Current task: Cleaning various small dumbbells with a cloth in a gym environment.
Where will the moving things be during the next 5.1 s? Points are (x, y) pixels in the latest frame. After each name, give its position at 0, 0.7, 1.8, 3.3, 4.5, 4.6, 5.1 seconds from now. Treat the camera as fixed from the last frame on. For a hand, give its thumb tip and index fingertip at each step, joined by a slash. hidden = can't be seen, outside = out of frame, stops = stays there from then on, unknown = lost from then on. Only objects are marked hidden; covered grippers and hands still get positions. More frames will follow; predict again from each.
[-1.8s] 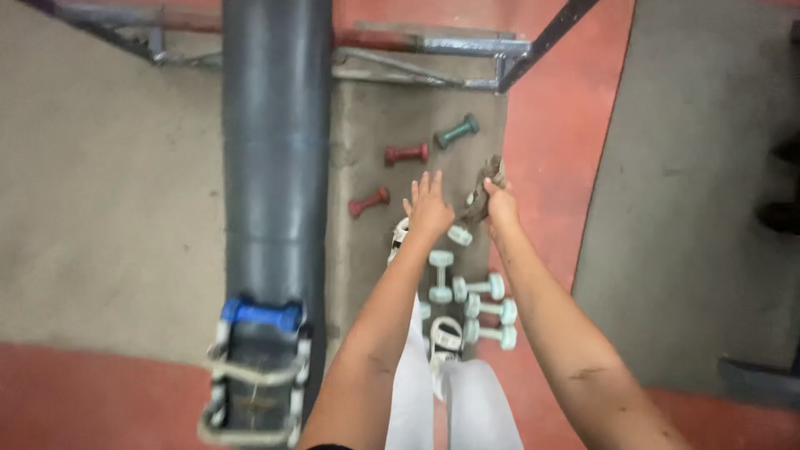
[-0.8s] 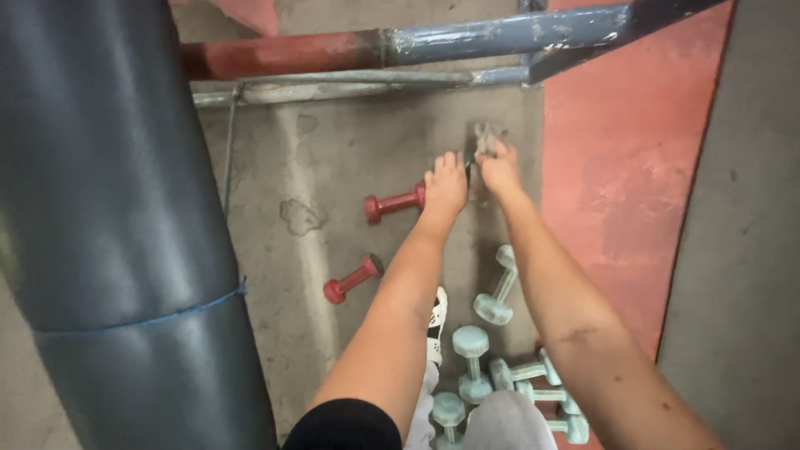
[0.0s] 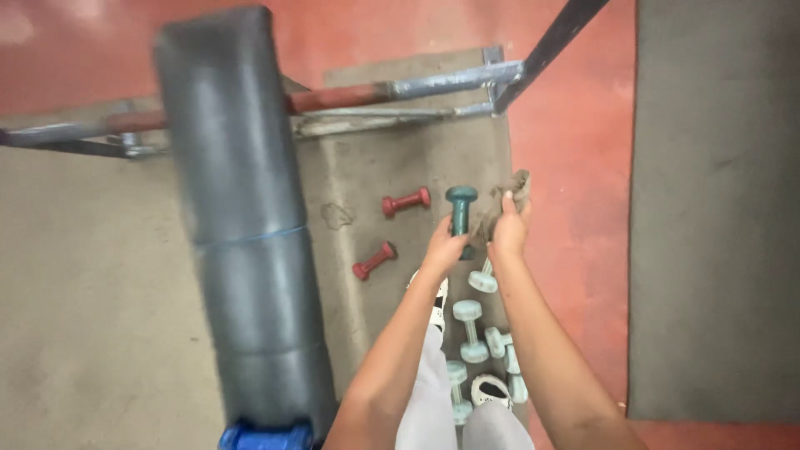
grey-brown cloth: (509, 200) outside hidden outside outside hidden outside
dark green dumbbell: (461, 221) outside hidden hidden hidden hidden hidden
left hand: (468, 236)/(459, 212) outside outside unknown

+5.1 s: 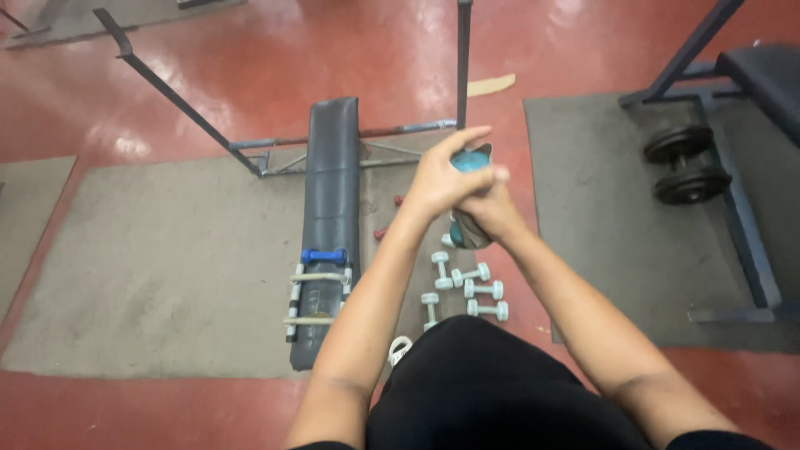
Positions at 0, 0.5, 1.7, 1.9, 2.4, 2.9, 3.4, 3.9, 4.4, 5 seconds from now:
grey-brown cloth: (470, 228) (473, 182) (436, 163) (400, 159) (356, 213) (365, 240) (360, 245) (385, 238) (410, 232) (411, 256)
dark green dumbbell: (465, 194) (457, 182) (409, 167) (368, 169) (323, 217) (336, 243) (339, 246) (331, 258) stops
left hand: (503, 173)/(484, 128) (478, 139)/(464, 101) (401, 159)/(384, 152) (358, 165)/(345, 163) (318, 219)/(310, 221) (330, 247)/(322, 248) (336, 253)/(327, 252) (362, 238)/(354, 223) (390, 246)/(387, 229) (402, 269)/(395, 254)
right hand: (451, 197)/(455, 176) (451, 166)/(444, 166) (432, 141)/(424, 158) (393, 152)/(387, 167) (346, 223)/(350, 225) (357, 250)/(367, 248) (354, 255)/(363, 253) (384, 248)/(392, 240) (407, 240)/(413, 235) (410, 263)/(419, 254)

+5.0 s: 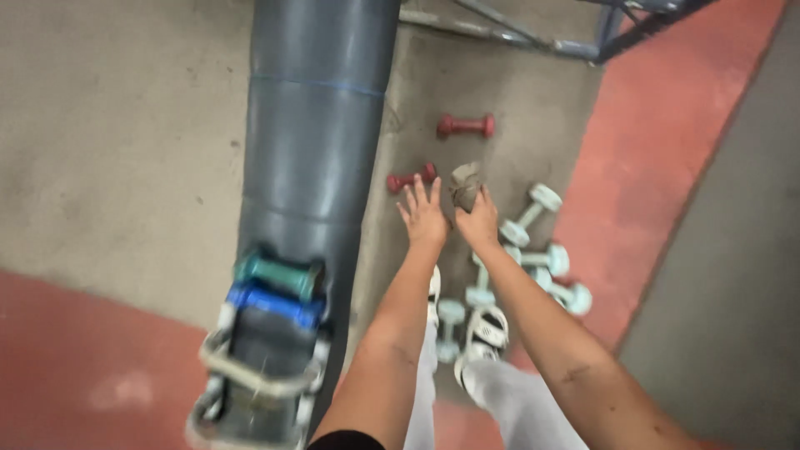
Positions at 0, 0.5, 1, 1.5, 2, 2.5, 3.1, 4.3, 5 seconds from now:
grey-brown cloth: (465, 185) (464, 182) (531, 215) outside hidden hidden hidden hidden hidden
red dumbbell: (411, 177) (423, 186) (484, 249) outside hidden hidden hidden hidden hidden
left hand: (442, 216)/(436, 178) (432, 186)/(430, 181) (486, 222)/(468, 201) (663, 420)/(662, 367) outside outside outside unknown
right hand: (459, 205)/(480, 182) (454, 200)/(466, 187) (521, 232)/(522, 213) outside unknown

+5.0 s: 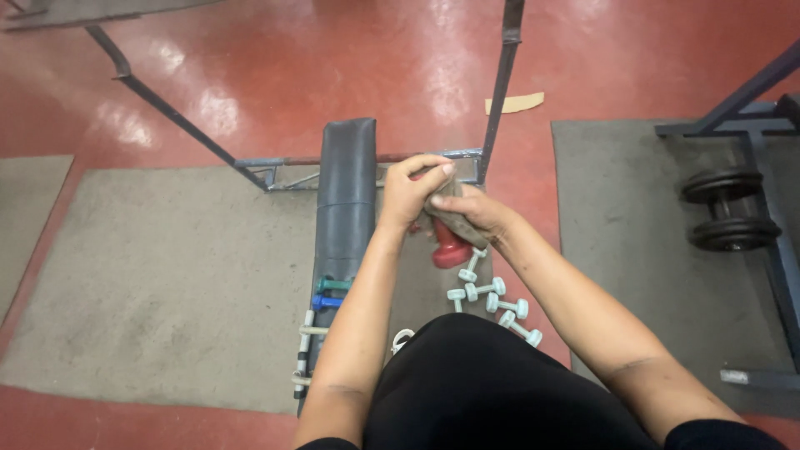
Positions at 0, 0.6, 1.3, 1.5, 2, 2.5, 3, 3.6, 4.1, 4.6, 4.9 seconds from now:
grey-brown cloth: (455, 215) (450, 186) (479, 190) (482, 188) (465, 170) (426, 161) (381, 197) (364, 224) (366, 231) (375, 233) (390, 221)
red dumbbell: (444, 228) (435, 218) (445, 185) (443, 173) (419, 174) (382, 155) (343, 182) (341, 219) (344, 223) (343, 226) (324, 223)
left hand: (446, 170)/(447, 165) (443, 153)/(436, 129) (472, 135)/(422, 112) (464, 153)/(412, 138) (419, 153)/(394, 155) (387, 155)/(386, 160) (361, 200)/(363, 207) (356, 237)/(356, 244) (357, 241)/(357, 252) (352, 241)/(356, 252) (381, 223)/(372, 214)
right hand: (435, 199)/(421, 197) (445, 192)/(427, 196) (480, 159)/(442, 152) (478, 157)/(455, 158) (474, 164)/(453, 165) (418, 168)/(409, 167) (372, 202)/(380, 201) (360, 231)/(368, 231) (363, 237)/(373, 233) (371, 237)/(382, 236) (392, 228)/(399, 217)

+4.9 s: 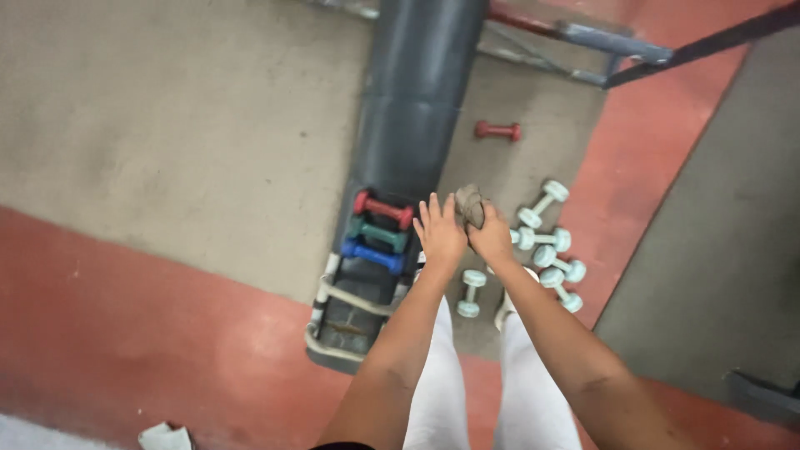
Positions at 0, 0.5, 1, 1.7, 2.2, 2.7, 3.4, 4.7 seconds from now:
grey-brown cloth: (470, 204) (512, 215) (499, 189) (483, 180) (532, 245) (720, 355) outside outside
red dumbbell: (498, 130) (498, 130) (498, 130) (444, 199) (498, 285) (631, 319) (652, 378) (667, 382)
left hand: (457, 223)/(447, 195) (470, 236)/(481, 201) (466, 202)/(479, 173) (448, 197)/(450, 192) (528, 271)/(521, 264) (627, 388)/(634, 352) outside outside
right hand: (469, 223)/(485, 198) (505, 229)/(527, 208) (493, 202)/(511, 182) (478, 191)/(494, 177) (518, 252)/(546, 240) (752, 367)/(704, 326) outside outside

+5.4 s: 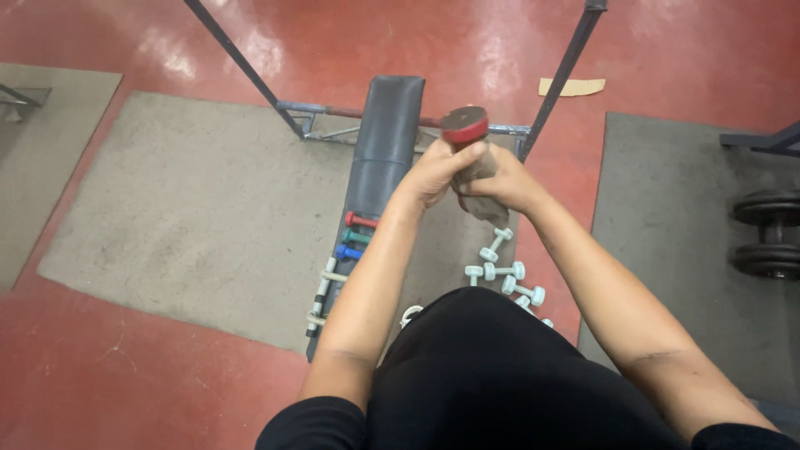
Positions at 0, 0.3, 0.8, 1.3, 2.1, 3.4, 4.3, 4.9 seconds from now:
grey-brown cloth: (482, 190) (492, 200) (496, 190) (509, 183) (525, 126) (393, 173) (392, 194) (427, 206)
red dumbbell: (469, 148) (481, 179) (490, 183) (492, 178) (481, 148) (365, 176) (367, 192) (363, 187)
left hand: (478, 143)/(470, 108) (497, 139)/(508, 125) (493, 131)/(487, 122) (491, 115)/(482, 97) (476, 130)/(470, 133) (369, 184)/(367, 189) (370, 204)/(369, 208) (417, 214)/(415, 196)
right hand: (466, 189)/(459, 155) (477, 193)/(462, 160) (473, 174)/(471, 160) (507, 137)/(479, 156) (533, 113)/(515, 119) (382, 180)/(395, 178) (386, 200)/(394, 196) (427, 214)/(430, 203)

